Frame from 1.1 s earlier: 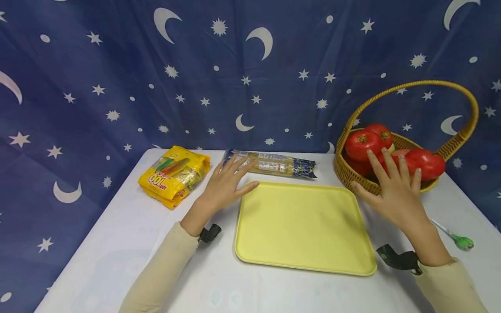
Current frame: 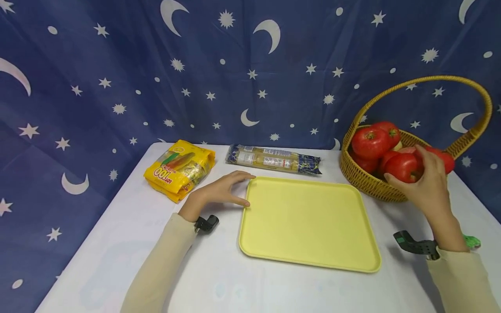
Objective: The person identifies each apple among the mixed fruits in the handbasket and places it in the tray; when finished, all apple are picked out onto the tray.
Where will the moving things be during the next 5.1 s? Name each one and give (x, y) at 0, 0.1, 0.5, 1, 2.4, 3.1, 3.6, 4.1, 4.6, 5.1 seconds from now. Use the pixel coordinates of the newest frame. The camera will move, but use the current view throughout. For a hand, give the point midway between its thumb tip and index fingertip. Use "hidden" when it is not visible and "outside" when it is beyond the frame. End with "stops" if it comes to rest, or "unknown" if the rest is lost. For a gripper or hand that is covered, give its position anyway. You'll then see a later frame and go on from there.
red apple: (404, 168) (405, 168) (403, 169) (403, 169) (400, 165) (389, 165) (373, 163) (358, 166) (342, 171) (330, 175)
right hand: (402, 160) (402, 160) (396, 166) (396, 163) (396, 157) (386, 157) (366, 156) (351, 161) (335, 167) (324, 171)

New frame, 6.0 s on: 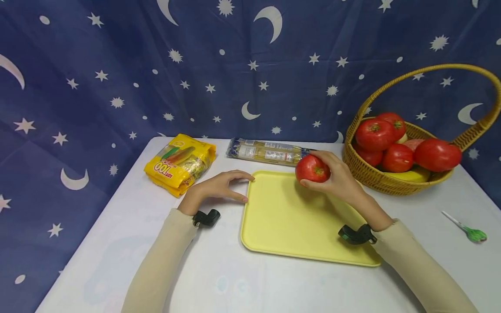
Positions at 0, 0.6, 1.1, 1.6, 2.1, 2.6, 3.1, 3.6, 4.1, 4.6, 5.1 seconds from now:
red apple: (312, 171) (297, 177) (288, 177) (283, 176) (278, 175) (275, 174) (272, 177) (270, 176) stops
right hand: (305, 168) (288, 174) (280, 175) (276, 173) (271, 171) (269, 170) (269, 171) (267, 172) (263, 172) (265, 172) (273, 168)

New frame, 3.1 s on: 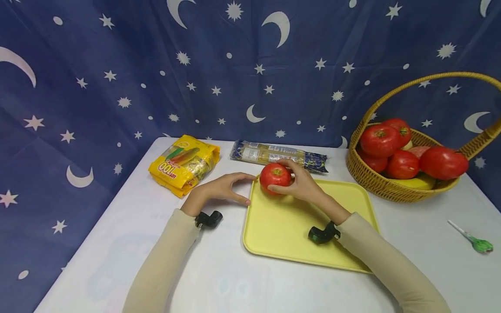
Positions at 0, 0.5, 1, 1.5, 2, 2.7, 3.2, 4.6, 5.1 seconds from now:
right hand: (273, 174) (270, 175) (266, 175) (268, 175) (277, 171) (294, 161) (313, 156) (367, 147) (384, 142)

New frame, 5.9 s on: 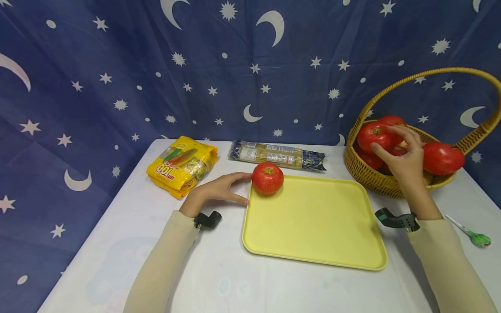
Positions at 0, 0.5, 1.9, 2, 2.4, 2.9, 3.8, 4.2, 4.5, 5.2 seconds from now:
red apple: (377, 138) (376, 138) (376, 140) (376, 140) (375, 143) (373, 145) (366, 148) (358, 151) (355, 153) (339, 161)
right hand: (378, 133) (374, 133) (375, 134) (375, 134) (375, 137) (372, 139) (366, 143) (360, 148) (356, 150) (339, 160)

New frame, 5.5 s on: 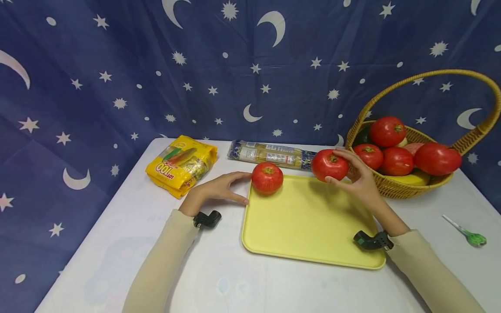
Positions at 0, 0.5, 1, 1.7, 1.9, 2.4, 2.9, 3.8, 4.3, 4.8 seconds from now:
red apple: (330, 165) (321, 168) (312, 171) (305, 178) (304, 180) (302, 183) stops
right hand: (330, 165) (321, 168) (311, 170) (304, 177) (303, 179) (302, 181) (301, 178) (307, 175) (321, 167) (330, 160)

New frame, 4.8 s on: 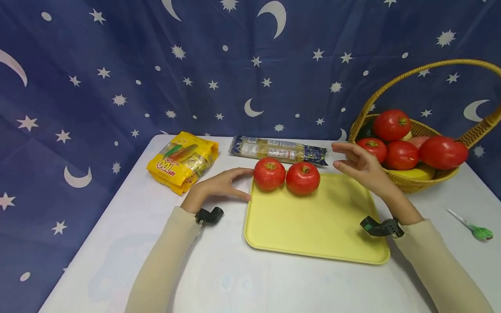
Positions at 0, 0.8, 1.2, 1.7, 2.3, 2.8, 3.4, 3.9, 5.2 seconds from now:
right hand: (333, 156) (362, 145) (382, 141) (407, 140) (444, 139) (454, 142) (439, 142) stops

